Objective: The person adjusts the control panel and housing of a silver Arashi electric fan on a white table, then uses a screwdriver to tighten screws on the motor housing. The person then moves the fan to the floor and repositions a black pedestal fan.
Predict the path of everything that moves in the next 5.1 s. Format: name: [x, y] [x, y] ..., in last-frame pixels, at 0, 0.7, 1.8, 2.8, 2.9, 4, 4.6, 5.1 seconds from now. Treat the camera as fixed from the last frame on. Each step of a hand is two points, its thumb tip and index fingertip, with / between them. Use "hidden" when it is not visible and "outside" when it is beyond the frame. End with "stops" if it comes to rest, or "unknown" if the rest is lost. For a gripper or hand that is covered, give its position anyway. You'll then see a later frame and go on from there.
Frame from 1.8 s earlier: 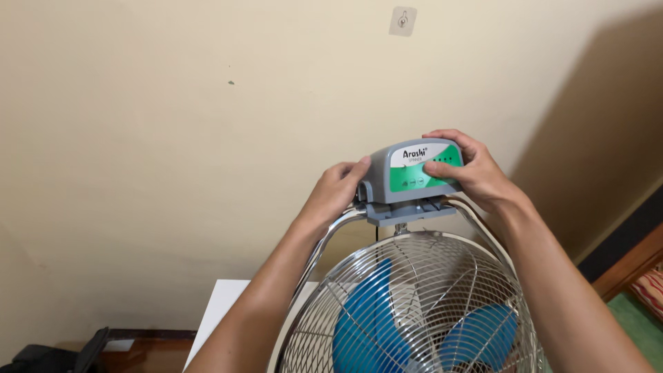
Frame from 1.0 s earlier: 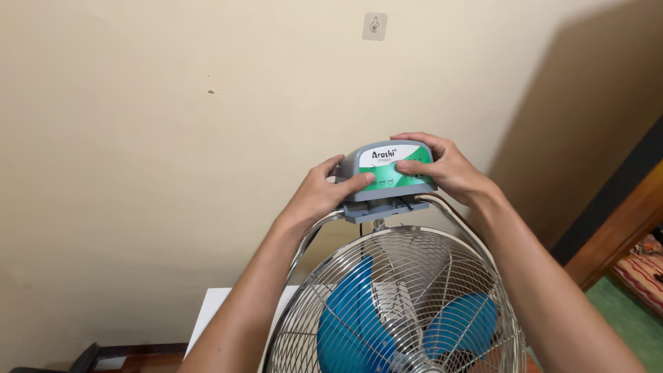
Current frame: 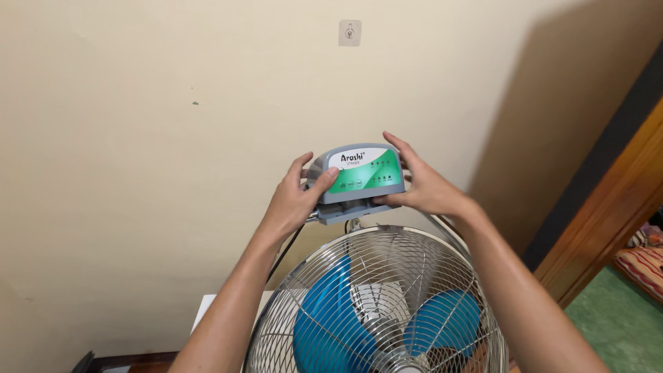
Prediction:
silver electric fan with blue blades: [377, 325] [377, 325] [377, 325] [367, 356] [368, 355] [315, 356] [329, 350] [336, 356]
gray control panel cover with green label: [357, 172] [350, 181] [201, 282] stops
left hand: [334, 173]/[310, 157] [335, 185]/[319, 161] [306, 174]/[298, 170] [270, 264]/[260, 263] [269, 269]/[262, 264] [225, 315]/[223, 312] outside outside
right hand: [379, 205]/[384, 133] [372, 171]/[362, 149] [406, 171]/[405, 153] outside outside outside outside outside

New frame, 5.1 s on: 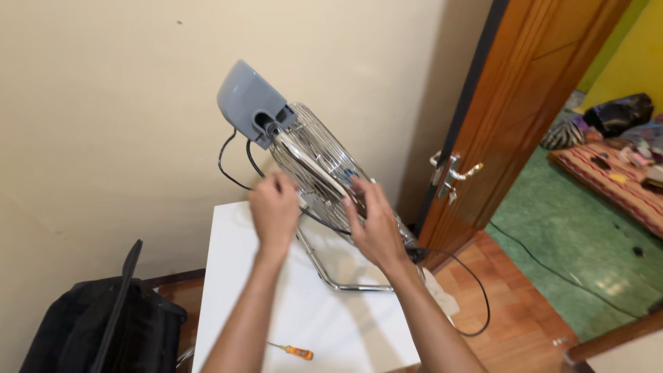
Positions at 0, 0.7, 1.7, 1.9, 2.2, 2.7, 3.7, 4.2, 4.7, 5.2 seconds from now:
silver electric fan with blue blades: [329, 181] [329, 181] [329, 181] [329, 181] [329, 181] [322, 181] [341, 168] [342, 172] stops
beige cloth: [440, 296] [430, 293] [276, 262] [243, 255] stops
left hand: [282, 167]/[295, 183] [367, 295]/[351, 307] [272, 256]/[284, 270] [236, 237]/[249, 244] [199, 139]/[187, 131] [222, 88]/[249, 98] [265, 86]/[271, 109] [266, 73]/[271, 99] [271, 70]/[275, 92] [280, 57]/[284, 67]
right hand: [349, 203]/[354, 183] [440, 272]/[432, 275] [289, 269]/[288, 263] [262, 252]/[257, 243] [289, 186]/[302, 170] [306, 167]/[328, 172] [427, 99]/[419, 133] [424, 84]/[417, 122] [422, 78]/[418, 114] [368, 31]/[370, 19]

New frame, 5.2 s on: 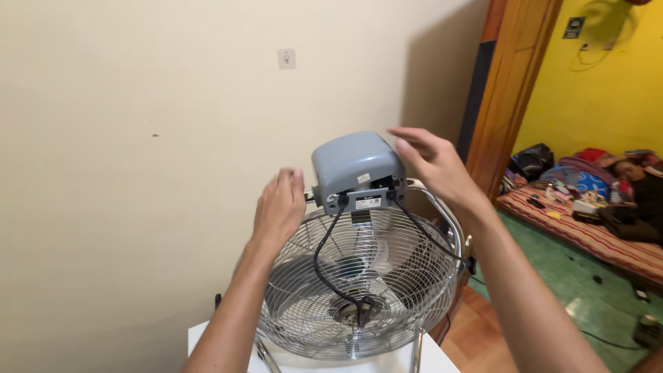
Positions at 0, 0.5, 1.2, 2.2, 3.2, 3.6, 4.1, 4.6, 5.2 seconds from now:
gray control panel cover with green label: [357, 164] [361, 166] [365, 172] [368, 178] [366, 177] [367, 178] [371, 184] stops
left hand: [302, 173]/[298, 179] [349, 179]/[346, 145] [359, 192]/[346, 149] [354, 185]/[346, 154] [339, 199]/[328, 160] [339, 216]/[328, 160] [227, 348]/[228, 337] outside outside
right hand: [400, 147]/[393, 134] [389, 164]/[374, 142] [398, 185]/[382, 150] [405, 158]/[387, 158] [404, 158]/[390, 146] [417, 176]/[410, 167] outside outside outside

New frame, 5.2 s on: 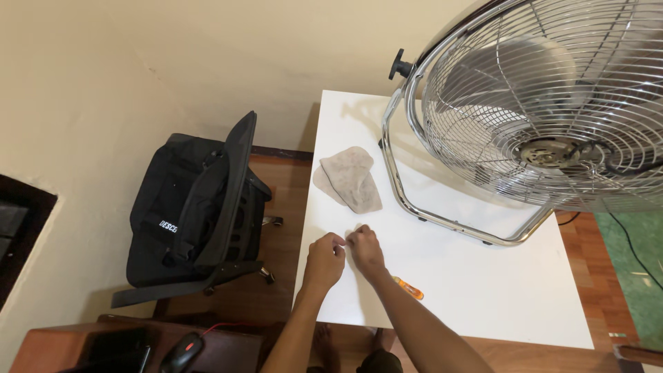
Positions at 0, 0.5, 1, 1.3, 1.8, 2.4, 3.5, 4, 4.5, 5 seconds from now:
orange-handled screwdriver: [406, 287] [406, 287] [406, 287] [399, 268] outside hidden hidden hidden hidden hidden
left hand: [338, 247]/[342, 243] [348, 217]/[349, 215] [380, 182]/[383, 179] [407, 165]/[412, 168] [484, 115]/[485, 115] outside outside outside outside outside
right hand: [351, 241]/[350, 239] [353, 217]/[351, 210] [387, 216]/[386, 215] [389, 271]/[397, 269] [524, 117]/[517, 117] outside outside outside outside outside

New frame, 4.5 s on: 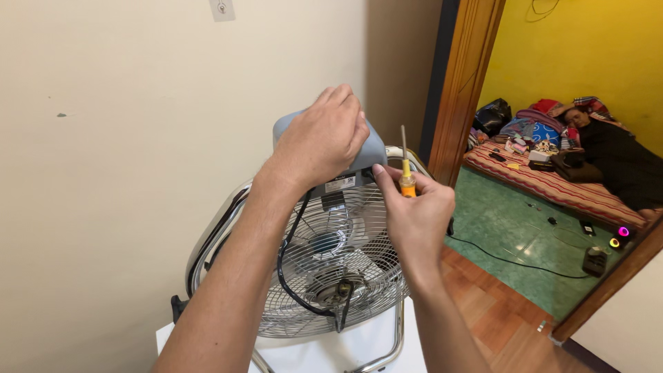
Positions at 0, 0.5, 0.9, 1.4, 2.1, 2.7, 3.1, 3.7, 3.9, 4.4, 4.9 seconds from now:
orange-handled screwdriver: [407, 178] [392, 180] [401, 176] [401, 179] [393, 183] [398, 190] [436, 200] [309, 235] [312, 218] [292, 204] [285, 208]
left hand: [361, 117]/[352, 119] [361, 118]/[351, 121] [364, 121]/[353, 121] [363, 120]/[352, 121] [361, 120]/[351, 121] [362, 121]/[352, 121] [351, 131]/[357, 124] [297, 213]/[295, 191] [283, 194]/[278, 167] [289, 187]/[288, 141] [295, 205]/[289, 141]
right hand: [378, 169]/[383, 169] [378, 162]/[385, 179] [379, 159]/[389, 169] [377, 167]/[383, 170] [378, 170]/[386, 167] [383, 171]/[380, 182] [414, 179]/[407, 175] [313, 222]/[314, 211] [319, 206]/[319, 198] [311, 190]/[311, 184] [304, 189]/[307, 185]

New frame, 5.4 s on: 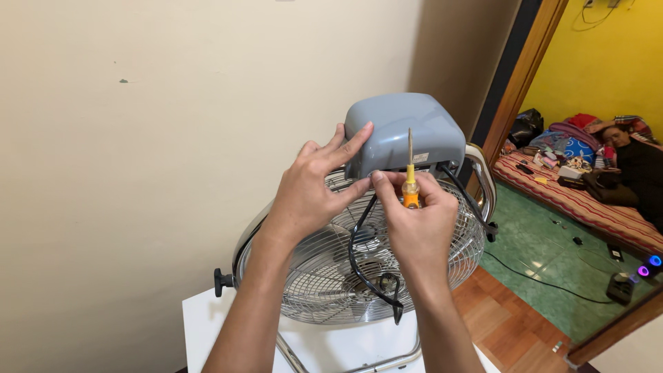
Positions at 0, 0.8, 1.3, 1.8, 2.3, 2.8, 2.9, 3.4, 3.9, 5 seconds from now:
orange-handled screwdriver: [410, 184] [387, 190] [392, 194] [390, 193] [391, 195] [392, 195] [400, 198] [484, 203] [494, 219] [492, 215]
left hand: [374, 187]/[371, 127] [366, 190]/[372, 125] [367, 190]/[371, 125] [368, 191]/[375, 124] [368, 191]/[371, 126] [370, 191]/[373, 128] [372, 192]/[373, 128] [391, 176]/[390, 118] [450, 178]/[474, 113] [445, 174]/[467, 138]
right hand: [379, 176]/[382, 177] [370, 180]/[386, 183] [371, 182]/[383, 174] [373, 180]/[386, 181] [372, 182]/[387, 181] [373, 182]/[387, 183] [377, 184]/[393, 174] [474, 210]/[473, 190] [490, 220]/[493, 196] [483, 211]/[486, 188]

